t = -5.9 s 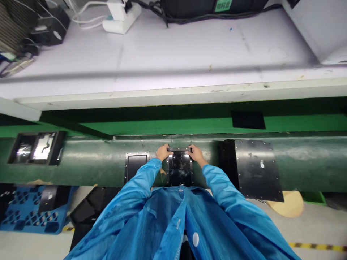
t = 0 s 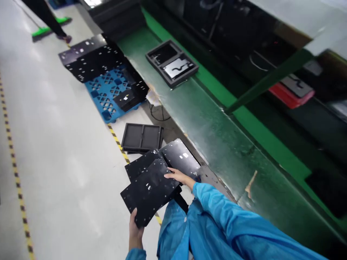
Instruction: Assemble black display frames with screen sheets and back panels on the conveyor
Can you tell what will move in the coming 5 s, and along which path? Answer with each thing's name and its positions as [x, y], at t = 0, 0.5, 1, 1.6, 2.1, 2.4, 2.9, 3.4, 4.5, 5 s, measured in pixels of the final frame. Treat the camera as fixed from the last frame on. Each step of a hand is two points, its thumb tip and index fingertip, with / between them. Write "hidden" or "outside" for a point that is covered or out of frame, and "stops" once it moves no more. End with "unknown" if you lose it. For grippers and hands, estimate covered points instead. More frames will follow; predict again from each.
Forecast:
stack of black panels and frames: [150, 191] [235, 175] [273, 186] outside outside outside outside hidden hidden hidden
black display frame with cutouts: hidden hidden hidden [276, 217] [268, 202] [274, 202] [265, 200] [266, 200] hidden [262, 202]
black back panel with small white marks: hidden hidden hidden hidden hidden hidden [225, 161] [232, 161] [230, 159] [230, 159]
left hand: [137, 207]/[139, 201] [199, 174]/[202, 172] [231, 165]/[219, 150] [298, 235]/[284, 216] [288, 210]/[277, 207] [271, 193]/[261, 192] [235, 156]/[229, 159] [248, 160]/[242, 159] [320, 235]/[315, 231] [268, 226]/[265, 225]
right hand: [165, 175]/[165, 167] [237, 157]/[233, 154] [249, 176]/[243, 173] [298, 222]/[293, 222] [294, 201]/[291, 201] [298, 207]/[293, 202] [298, 206]/[291, 205] [301, 173]/[307, 177] [346, 237]/[324, 228] [294, 214]/[289, 210]

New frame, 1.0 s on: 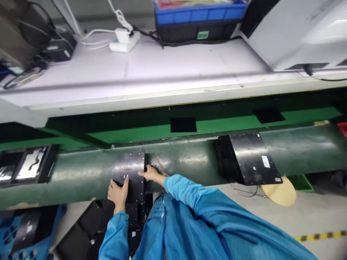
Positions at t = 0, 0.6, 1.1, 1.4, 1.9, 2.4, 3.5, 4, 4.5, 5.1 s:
stack of black panels and frames: [129, 178] [139, 188] stops
black display frame with cutouts: hidden [172, 171] [166, 167] [165, 165] [176, 160] [176, 159] hidden [176, 163] stops
glossy black screen sheet: [183, 125] [183, 125] [183, 125] [183, 125] [183, 125] [158, 123] [190, 145] [178, 152] [174, 157] [174, 159]
left hand: [125, 180]/[111, 181] [172, 177]/[171, 168] [164, 166]/[166, 167] [151, 169]/[153, 171] [115, 177]/[119, 179] [121, 170]/[123, 171] [180, 161]/[180, 159] [180, 177]/[180, 179] [171, 175]/[167, 174] [173, 178]/[165, 174]
right hand: [135, 174]/[140, 171] [168, 169]/[171, 169] [160, 159]/[166, 156] [162, 160]/[165, 157] [183, 146]/[183, 147] [169, 128]/[174, 125] [182, 151]/[179, 154] [179, 156]/[179, 155] [175, 159]/[177, 156] [186, 174]/[190, 170]

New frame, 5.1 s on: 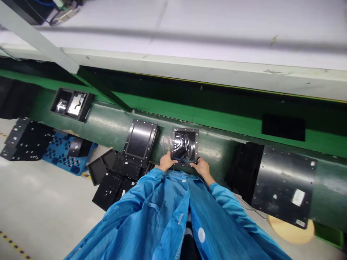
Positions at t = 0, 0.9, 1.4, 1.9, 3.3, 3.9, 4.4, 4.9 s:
stack of black panels and frames: [138, 164] [138, 164] [138, 164] [138, 164] [138, 164] [138, 164] [138, 164] [140, 147]
glossy black screen sheet: [184, 146] [184, 150] [184, 153] [187, 151] hidden hidden hidden hidden
black back panel with small white marks: [140, 139] [140, 139] [140, 139] [142, 138] [185, 153] [269, 180] [303, 196] hidden
left hand: [176, 162]/[170, 155] [175, 146]/[173, 143] [180, 137]/[178, 134] [168, 137]/[165, 129] unknown
right hand: [191, 164]/[197, 163] [197, 149]/[203, 145] [195, 141]/[198, 138] [200, 141]/[203, 139] [196, 156]/[196, 157] [298, 181]/[291, 191] [279, 167]/[277, 168] unknown

